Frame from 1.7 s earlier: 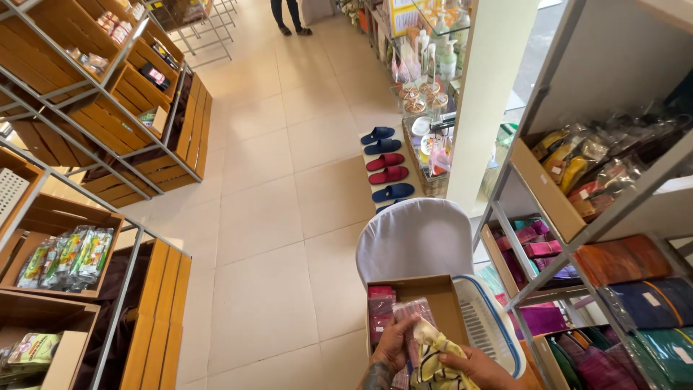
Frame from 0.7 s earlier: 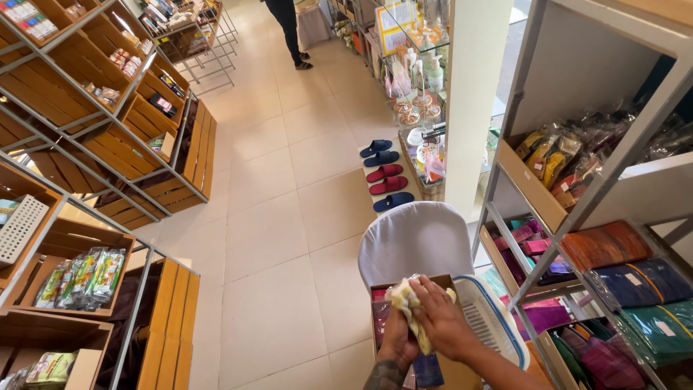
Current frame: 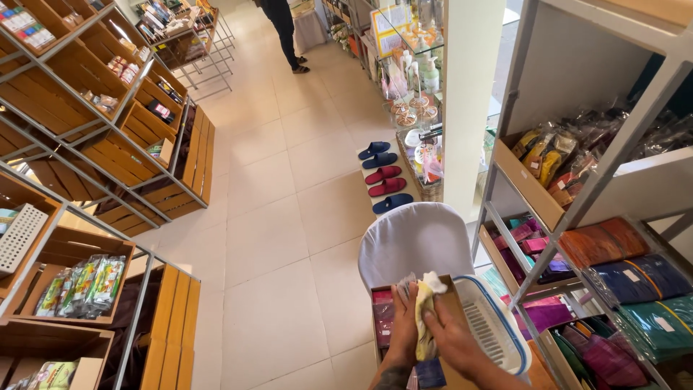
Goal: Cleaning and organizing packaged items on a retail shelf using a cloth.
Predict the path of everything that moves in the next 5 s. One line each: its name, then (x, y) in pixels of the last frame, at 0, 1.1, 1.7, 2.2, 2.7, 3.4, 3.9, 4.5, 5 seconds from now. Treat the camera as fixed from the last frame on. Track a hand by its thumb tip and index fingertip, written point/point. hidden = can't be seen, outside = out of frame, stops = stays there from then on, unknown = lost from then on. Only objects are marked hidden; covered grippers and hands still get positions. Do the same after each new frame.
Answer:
yellow patterned cloth: (427, 311) (412, 314) (419, 310) (419, 303) (438, 355) (531, 321) (574, 297) (583, 288) (499, 312)
banded bundle of pink striped packets: (406, 292) (391, 296) (399, 305) (397, 284) (415, 301) (557, 253) (608, 231) (616, 225) (616, 225)
left hand: (410, 288)/(395, 288) (378, 286)/(398, 276) (383, 286)/(400, 274) (389, 285)/(413, 281) (388, 276)/(404, 273) (520, 268)/(513, 254) (560, 237)/(548, 227) (559, 253)/(549, 242) (469, 289)/(465, 282)
right hand: (428, 312)/(430, 293) (414, 312)/(416, 298) (418, 305)/(412, 312) (413, 303)/(408, 302) (437, 330)/(432, 330) (550, 292)/(540, 287) (580, 278)/(579, 267) (580, 270)/(595, 261) (496, 321)/(505, 283)

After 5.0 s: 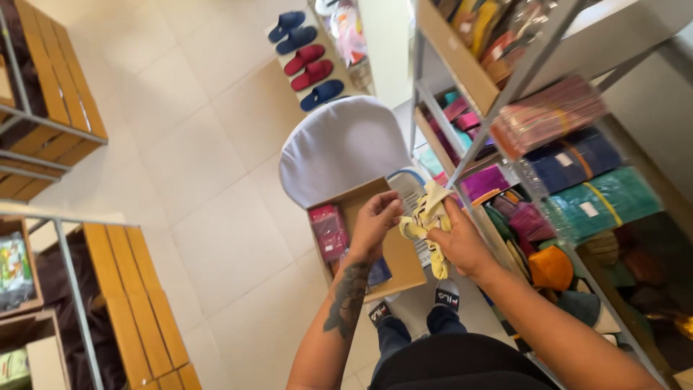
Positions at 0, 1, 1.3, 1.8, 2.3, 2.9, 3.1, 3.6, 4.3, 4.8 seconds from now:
yellow patterned cloth: (430, 225) (355, 273) (353, 276) (363, 266) (353, 263) (365, 272) (380, 274) (346, 247) (338, 250) (355, 279)
banded bundle of red packets: hidden (287, 204) (287, 204) (287, 204) (287, 204) (287, 204) (287, 204) (287, 204) (290, 211) (282, 247)
maroon packet in plastic: hidden (312, 231) (310, 233) (339, 219) (339, 219) (339, 219) (339, 219) (339, 219) (339, 219) hidden
red packet in plastic: hidden (305, 218) (305, 218) (305, 218) (319, 225) (342, 246) (350, 256) (378, 264) stops
left hand: (399, 203)/(396, 194) (331, 259)/(324, 254) (330, 259)/(325, 252) (332, 260)/(325, 251) (330, 260)/(323, 251) (341, 260)/(338, 252) (342, 265)/(339, 259) (333, 262)/(328, 250) (318, 259)/(312, 249) (323, 251)/(323, 235)
right hand: (428, 235)/(433, 191) (338, 256)/(346, 252) (340, 254)/(350, 251) (355, 255)/(361, 247) (343, 239)/(353, 235) (355, 255)/(357, 254) (371, 258)/(378, 257) (343, 233)/(347, 222) (335, 235)/(344, 225) (346, 264)/(344, 256)

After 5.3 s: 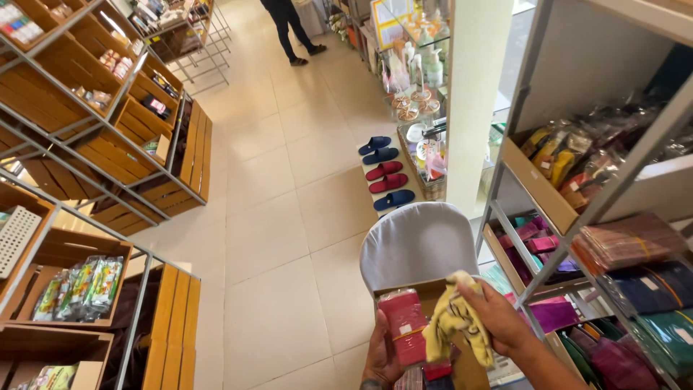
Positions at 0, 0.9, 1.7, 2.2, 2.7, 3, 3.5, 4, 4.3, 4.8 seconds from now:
yellow patterned cloth: (457, 323) (458, 329) (400, 297) (425, 336) (433, 350) (430, 350) (428, 341) (465, 365) (481, 362) (570, 355)
banded bundle of red packets: (406, 327) (431, 318) (411, 339) (386, 309) (389, 307) (391, 320) (395, 323) (419, 303) (459, 283) (590, 278)
left hand: (379, 313)/(405, 307) (413, 304)/(425, 304) (390, 308)/(409, 293) (366, 295)/(387, 284) (387, 299)/(376, 280) (374, 298)/(352, 274) (372, 293)/(364, 283) (409, 294)/(377, 278) (459, 306)/(453, 285) (572, 309)/(554, 275)
right hand: (464, 288)/(455, 280) (448, 283)/(427, 299) (411, 302)/(402, 270) (425, 318)/(412, 295) (401, 340)/(412, 299) (409, 361)/(406, 310) (407, 360)/(410, 313) (434, 337)/(436, 310) (480, 315)/(465, 308) (598, 321)/(581, 299)

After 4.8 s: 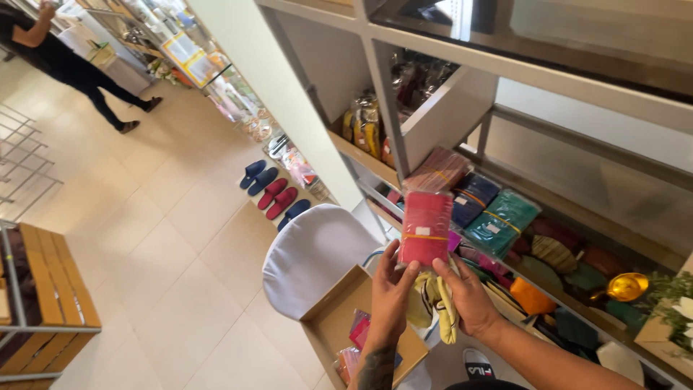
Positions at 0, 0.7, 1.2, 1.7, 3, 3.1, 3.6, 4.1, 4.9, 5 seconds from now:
yellow patterned cloth: (435, 303) (463, 272) (452, 273) (399, 323) (404, 361) (408, 361) (410, 367) (420, 368) (409, 361) (406, 359)
banded bundle of red packets: (426, 230) (469, 208) stops
left hand: (415, 268)/(400, 242) (437, 225)/(424, 219) (425, 247)/(417, 238) (352, 310)/(349, 306) (363, 372)/(350, 381) (362, 373)/(357, 381) (365, 371)/(357, 365) (353, 379)/(362, 384) (349, 381)/(349, 381) (346, 383)/(343, 380)
right hand: (439, 264)/(426, 251) (462, 245)/(461, 221) (442, 255)/(455, 238) (405, 330)/(399, 294) (404, 351)/(405, 336) (410, 351)/(410, 337) (417, 357)/(412, 346) (428, 357)/(427, 357) (412, 350)/(408, 347) (410, 349)/(404, 343)

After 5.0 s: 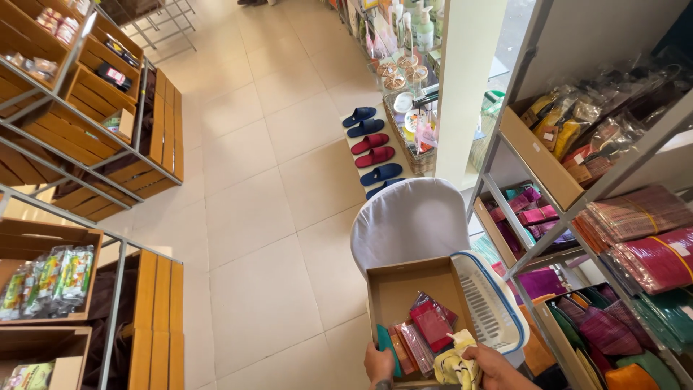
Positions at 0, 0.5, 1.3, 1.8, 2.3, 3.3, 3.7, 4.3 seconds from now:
yellow patterned cloth: (457, 363) (455, 351) (406, 308) (385, 306) (383, 303) (416, 334) (409, 325) (393, 313)
flat green wallet: (388, 348) (393, 339) (388, 328) (384, 319) (385, 314) (387, 303) (374, 314) (373, 318)
left hand: (384, 349)/(380, 345) (393, 341)/(387, 330) (391, 304)/(413, 298) (355, 299)/(377, 278) (367, 294)/(391, 281) (381, 298)/(378, 274) (354, 306)/(365, 273) (346, 306)/(373, 272)
right hand: (467, 357)/(460, 348) (466, 343)/(458, 341) (401, 333)/(398, 301) (394, 324)/(383, 291) (387, 339)/(374, 302) (405, 331)/(397, 312) (410, 337)/(400, 302) (399, 346)/(388, 304)

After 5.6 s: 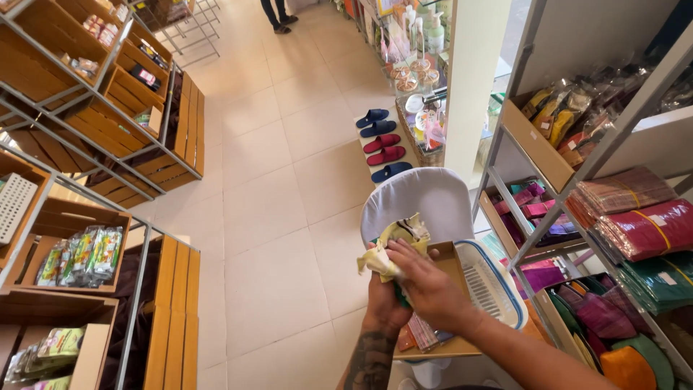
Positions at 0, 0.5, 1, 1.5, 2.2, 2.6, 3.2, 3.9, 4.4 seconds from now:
yellow patterned cloth: (394, 247) (434, 288) (517, 320) (621, 316) (594, 339) (482, 305) (438, 322) (444, 312) (401, 258)
flat green wallet: (402, 295) (402, 258) (482, 256) (647, 284) stops
pink striped packet in plastic: (422, 331) (422, 331) (422, 331) (422, 331) (422, 331) (415, 325) (407, 318) (398, 302) (396, 272)
left hand: (363, 249)/(400, 235) (400, 256)/(392, 235) (496, 255)/(479, 220) (568, 276)/(564, 261) (591, 288)/(594, 273) (446, 274)/(443, 267) (412, 329)/(394, 327) (395, 310)/(392, 310) (394, 273)/(406, 264)
right hand: (404, 280)/(386, 252) (413, 303)/(421, 288) (498, 288)/(494, 286) (656, 289)/(641, 299) (585, 300)/(574, 303) (479, 307)/(481, 294) (437, 317)/(442, 314) (443, 304)/(445, 300) (418, 288)/(411, 259)

